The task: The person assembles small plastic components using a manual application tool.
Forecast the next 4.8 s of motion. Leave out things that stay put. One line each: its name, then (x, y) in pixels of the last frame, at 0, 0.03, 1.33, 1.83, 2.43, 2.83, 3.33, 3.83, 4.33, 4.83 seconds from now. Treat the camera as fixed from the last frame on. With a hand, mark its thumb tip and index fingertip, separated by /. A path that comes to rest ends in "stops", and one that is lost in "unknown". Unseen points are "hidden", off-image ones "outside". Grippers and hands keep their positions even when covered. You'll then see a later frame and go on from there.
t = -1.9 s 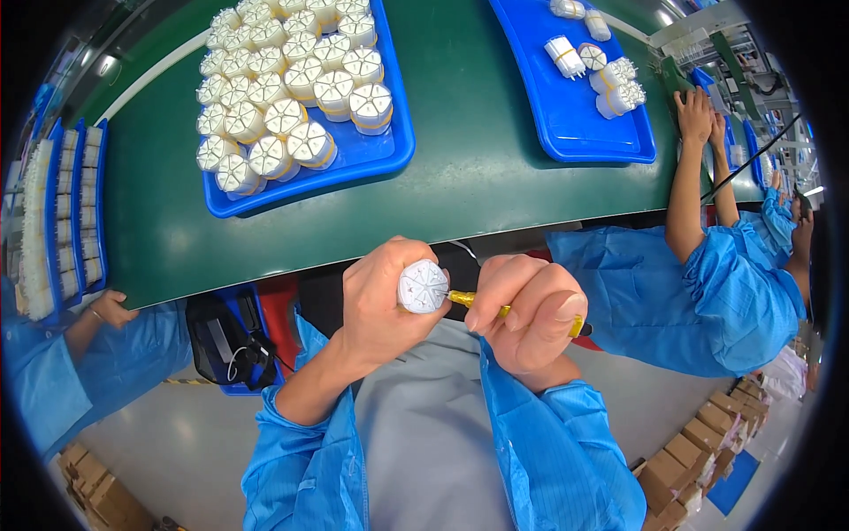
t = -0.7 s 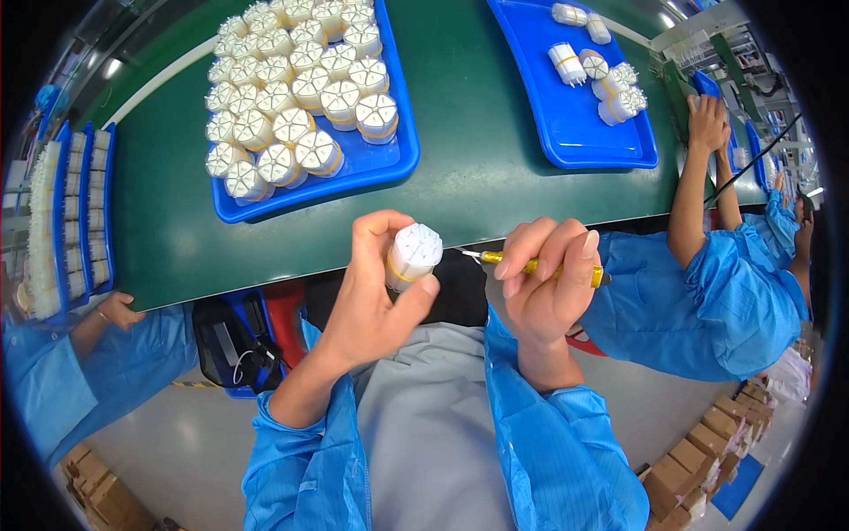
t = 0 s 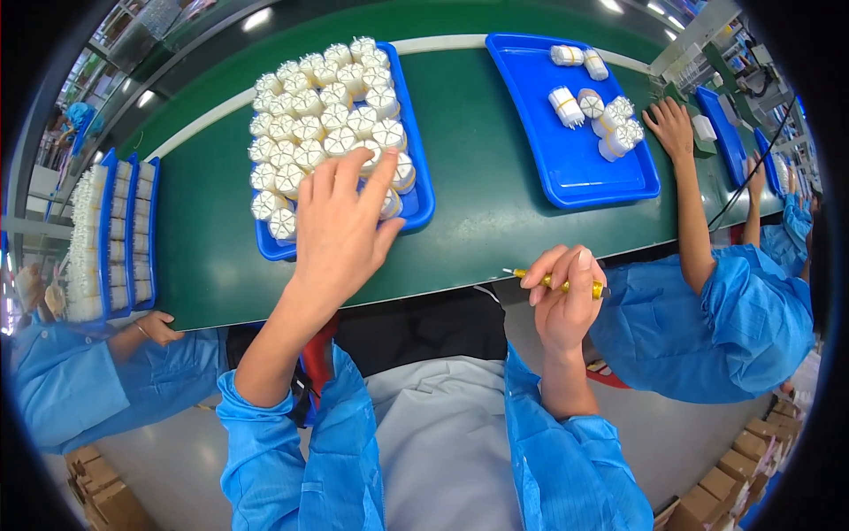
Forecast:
yellow craft knife: (557, 283) (553, 281) (330, 169) (234, 210) (597, 203) (564, 218) (558, 218) (558, 216) (626, 210) (688, 207)
banded bundle of white plastic parts: (387, 203) (387, 203) (274, 228) (200, 261) (210, 255) stops
blue tray full of white bundles: (340, 153) (340, 153) (222, 191) (170, 220) (196, 164) stops
blue plastic tray: hidden hidden hidden hidden hidden hidden hidden hidden outside (421, 144)
banded bundle of white plastic parts: hidden hidden hidden (639, 166) (639, 166) (639, 166) (639, 166) (639, 166) (639, 166) (659, 169)
left hand: (387, 219)/(391, 161) (387, 218)/(389, 158) outside outside (524, 176)/(513, 156) outside unknown
right hand: (592, 251)/(559, 285) (588, 249)/(556, 284) (315, 178)/(328, 156) (242, 213)/(257, 193) (563, 184)/(554, 186) (550, 212)/(561, 199) (546, 211)/(559, 200) (548, 210)/(560, 201) (629, 185)/(649, 172) (661, 176)/(670, 169)

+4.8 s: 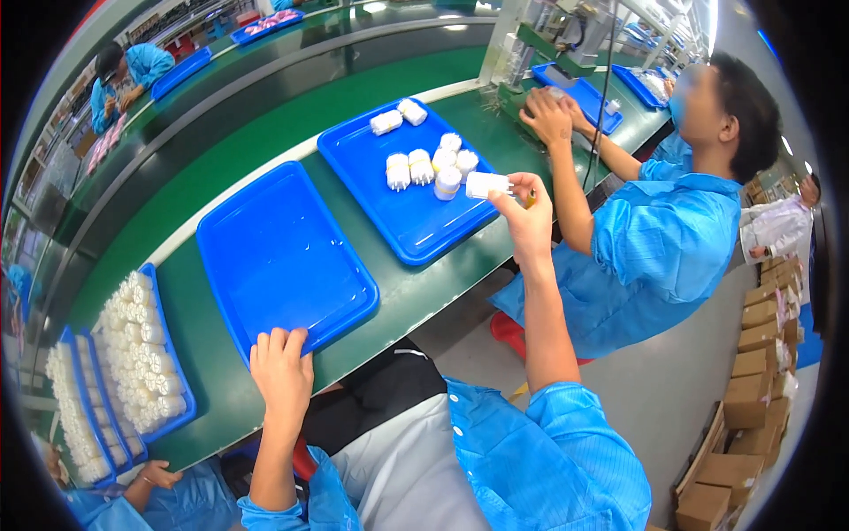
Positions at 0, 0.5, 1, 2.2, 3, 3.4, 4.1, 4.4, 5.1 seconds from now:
yellow craft knife: (529, 200) (370, 355) (411, 319) (374, 346) (395, 335) (385, 350) (397, 327) (397, 337) (386, 352)
banded bundle of white plastic parts: (487, 186) (321, 327) (325, 363) (348, 372) (323, 372) (335, 380) (320, 369) (318, 377) (327, 380)
left hand: (303, 353)/(301, 340) (321, 338)/(311, 302) (346, 372)/(346, 344) (374, 384)/(374, 369) (347, 376)/(341, 358) (354, 386)/(363, 372) (348, 377)/(337, 355) (350, 378)/(321, 355) (357, 380)/(329, 359)
right hand: (490, 191)/(500, 178) (354, 314)/(330, 322) (454, 256)/(432, 319) (415, 289)/(404, 343) (438, 270)/(420, 329) (444, 297)/(413, 349) (435, 260)/(420, 316) (438, 270)/(422, 326) (442, 294)/(415, 347)

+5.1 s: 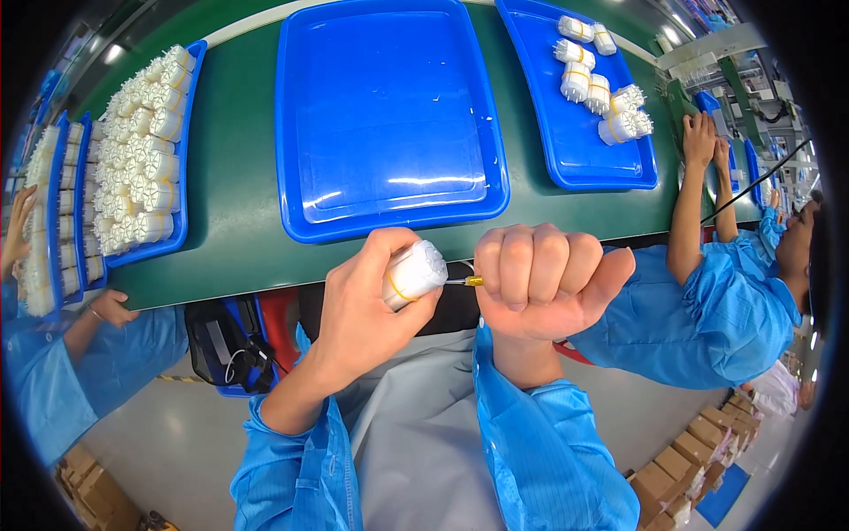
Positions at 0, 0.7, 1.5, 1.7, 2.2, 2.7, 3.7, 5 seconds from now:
yellow craft knife: (524, 280) (527, 276) (519, 285) (513, 289) (496, 284) (599, 254) (607, 213) (534, 244)
banded bundle of white plastic parts: (413, 275) (402, 265) (410, 305) (411, 308) (410, 301) (311, 52) (312, 16) (312, 16)
banded bundle of white plastic parts: (617, 129) (617, 129) (617, 129) (617, 129) (617, 129) (617, 129) (584, 156) (481, 266)
left hand: (434, 286)/(416, 243) (418, 278)/(419, 251) (443, 329)/(434, 291) (442, 328)/(433, 292) (438, 313)/(432, 284) (325, 64)/(298, 38) (472, 154)/(461, 67) (484, 256)/(500, 232)
right hand: (637, 257)/(566, 296) (631, 256)/(565, 293) (620, 241)/(559, 299) (611, 236)/(554, 300) (565, 217)/(518, 287) (653, 230)/(617, 265) (616, 168)/(591, 152) (547, 197)/(509, 218)

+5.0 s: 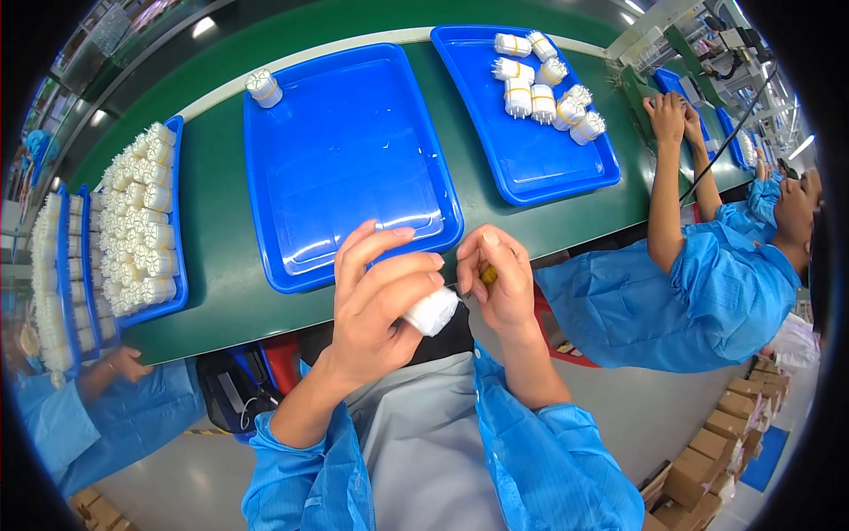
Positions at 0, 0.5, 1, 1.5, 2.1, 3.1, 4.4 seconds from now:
yellow craft knife: (487, 275) (488, 276) (485, 277) (486, 276) (520, 291) (475, 312) (604, 141)
banded bundle of white plastic parts: (427, 307) (391, 297) (379, 301) (401, 312) (399, 316) (412, 325) (284, 81)
left hand: (434, 295)/(435, 276) (387, 325)/(413, 271) (362, 305)/(414, 272) (412, 334)/(430, 288) (437, 348)/(427, 303) (433, 329)/(423, 307) (289, 83)/(287, 57)
right hand: (492, 229)/(462, 253) (494, 231)/(464, 253) (495, 232)/(463, 254) (494, 231)/(462, 254) (592, 247)/(554, 298) (553, 257)/(512, 323) (588, 129)/(603, 120)

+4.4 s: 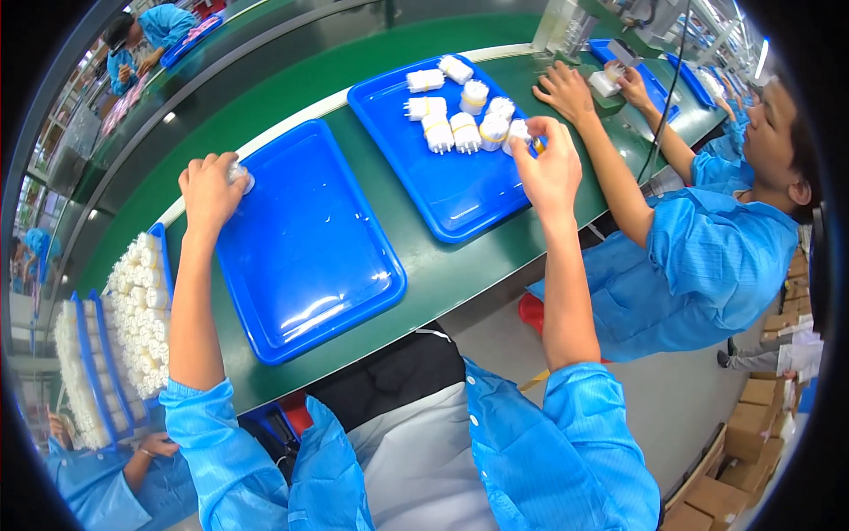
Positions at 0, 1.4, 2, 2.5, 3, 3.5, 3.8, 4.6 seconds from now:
yellow craft knife: (537, 146) (427, 305) (425, 301) (424, 303) (432, 306) (442, 311) (448, 314) (414, 341)
banded bundle of white plastic parts: (517, 137) (358, 323) (353, 362) (341, 354) (356, 354) (358, 354) (365, 362) (379, 379)
left hand: (241, 180)/(233, 156) (373, 332)/(356, 302) (390, 352)/(367, 346) (372, 371)/(356, 322) (378, 363)/(377, 328) (385, 365)/(377, 328) (396, 381)/(381, 330) (413, 389)/(397, 364)
right hand: (517, 140)/(531, 124) (404, 280)/(396, 293) (399, 282)/(393, 295) (398, 284)/(392, 294) unknown

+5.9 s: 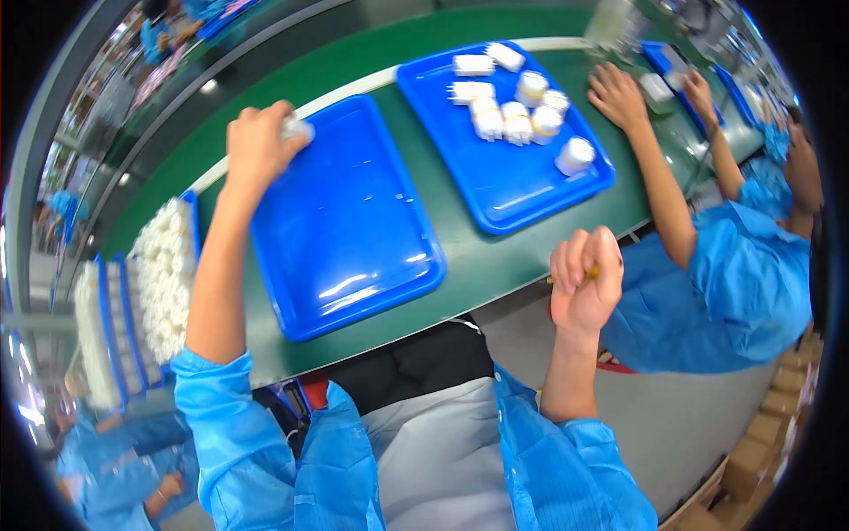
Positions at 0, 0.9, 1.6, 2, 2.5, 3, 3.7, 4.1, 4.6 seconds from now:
yellow craft knife: (581, 273) (558, 255) (482, 273) (482, 272) (480, 275) (480, 274) (481, 275) (482, 274) (594, 221)
banded bundle of white plastic parts: (574, 157) (530, 204) (407, 299) (428, 324) (407, 335) (408, 335) (413, 346) (358, 307) (247, 189)
left hand: (291, 139)/(281, 120) (407, 229)/(391, 155) (429, 316)/(411, 274) (429, 332)/(415, 299) (429, 348)/(406, 323) (415, 359)/(415, 300) (422, 368)/(427, 314) (373, 323)/(355, 267) (254, 187)/(232, 177)
right hand: (603, 228)/(590, 262) (567, 209)/(536, 194) (465, 245)/(454, 259) (456, 253)/(449, 262) (454, 254)/(447, 263) (456, 254)/(448, 263) (457, 253)/(450, 262) (462, 254)/(453, 264) (568, 196)/(561, 207)

